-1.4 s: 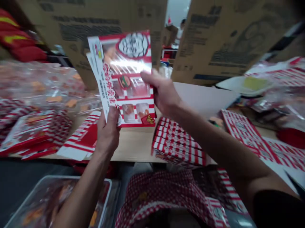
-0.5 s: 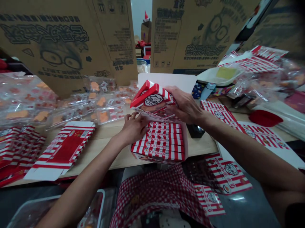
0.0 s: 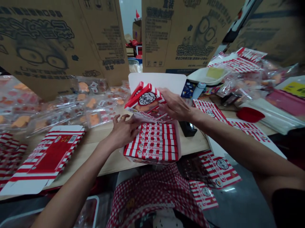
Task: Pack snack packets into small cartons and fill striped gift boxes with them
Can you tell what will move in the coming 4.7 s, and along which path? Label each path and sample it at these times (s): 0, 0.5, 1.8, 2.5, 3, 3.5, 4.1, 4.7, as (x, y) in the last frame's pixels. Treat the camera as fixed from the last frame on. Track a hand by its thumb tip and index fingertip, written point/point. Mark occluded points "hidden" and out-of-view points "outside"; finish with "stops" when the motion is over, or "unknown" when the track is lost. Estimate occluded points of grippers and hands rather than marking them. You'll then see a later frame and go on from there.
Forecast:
pair of filled red snack cartons: (149, 103) (149, 111) (156, 117) (154, 122) (154, 123) (163, 120) (159, 116) (160, 119)
red and white striped gift box: (152, 141) (154, 141) (162, 141) (163, 144) (166, 145) (167, 145) (160, 139) (161, 140)
left hand: (138, 129)/(141, 125) (133, 123)/(131, 119) (134, 120)/(140, 114) (136, 122)/(141, 120) (138, 123)/(143, 121) (142, 120)/(144, 122) (149, 104)/(151, 109) (152, 116)/(151, 110)
right hand: (159, 106)/(151, 91) (158, 114)/(145, 97) (140, 122)/(136, 113) (143, 120)/(140, 112) (137, 121)/(142, 119) (129, 122)/(145, 120) (170, 125)/(164, 110) (168, 129)/(162, 116)

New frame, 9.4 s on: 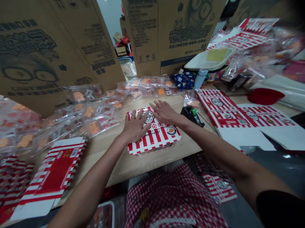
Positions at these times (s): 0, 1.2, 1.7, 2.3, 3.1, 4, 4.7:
red and white striped gift box: (152, 130) (152, 131) (152, 131) (148, 128) (152, 119) stops
left hand: (153, 125)/(150, 114) (146, 147)/(145, 135) (139, 151)/(145, 140) (151, 146)/(161, 137) (163, 130)/(164, 127) (156, 134)/(156, 132) (153, 134)/(154, 132)
right hand: (153, 115)/(151, 106) (167, 142)/(159, 128) (171, 143)/(160, 133) (180, 138)/(166, 131) (206, 123)/(203, 119) (202, 134)/(203, 134) (158, 131)/(162, 117)

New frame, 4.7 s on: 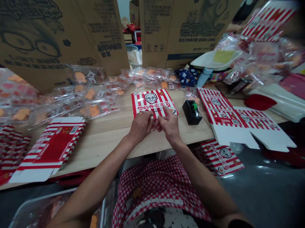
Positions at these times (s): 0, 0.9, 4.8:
empty red carton with white flaps: (51, 147) (51, 147) (7, 164)
left hand: (152, 119)/(154, 118) (157, 119)/(158, 118) (65, 150)/(67, 149)
right hand: (158, 116)/(162, 106) (171, 123)/(178, 111) (145, 153)/(143, 153)

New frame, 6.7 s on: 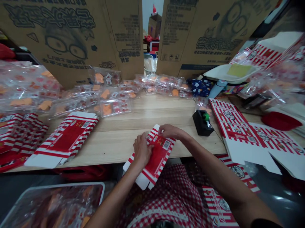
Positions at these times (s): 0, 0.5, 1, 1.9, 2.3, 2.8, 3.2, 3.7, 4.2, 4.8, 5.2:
empty red carton with white flaps: (152, 156) (146, 141) (154, 141) (158, 123) (156, 137) (152, 171) (153, 174) (154, 177) (155, 177) (153, 179) (152, 183)
left hand: (151, 145)/(146, 134) (151, 141)/(137, 127) (152, 133)/(151, 125) (148, 131)/(147, 133) (146, 134)/(145, 129) (140, 139)/(142, 139) (143, 141)/(143, 134) (148, 147)/(145, 141) (142, 146)/(148, 146) (145, 149)/(147, 149) (140, 156)/(143, 154)
right hand: (162, 136)/(160, 135) (158, 131)/(155, 130) (162, 120)/(159, 122) (172, 108)/(166, 117) (167, 118)/(168, 113) (163, 138)/(163, 142) (162, 141)/(162, 138) (163, 147)/(163, 145) (165, 150)/(167, 150) (163, 150)/(164, 152) (164, 156)/(162, 158)

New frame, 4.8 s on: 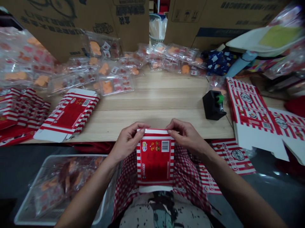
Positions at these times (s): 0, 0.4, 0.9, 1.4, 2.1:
left hand: (147, 130)/(149, 129) (142, 136)/(146, 134) (142, 133)/(143, 130) (141, 136)/(145, 131) (146, 134)/(148, 133)
right hand: (167, 132)/(168, 134) (167, 137)/(166, 139) (164, 137)/(164, 136) (169, 132)/(167, 135) (170, 134)/(170, 136)

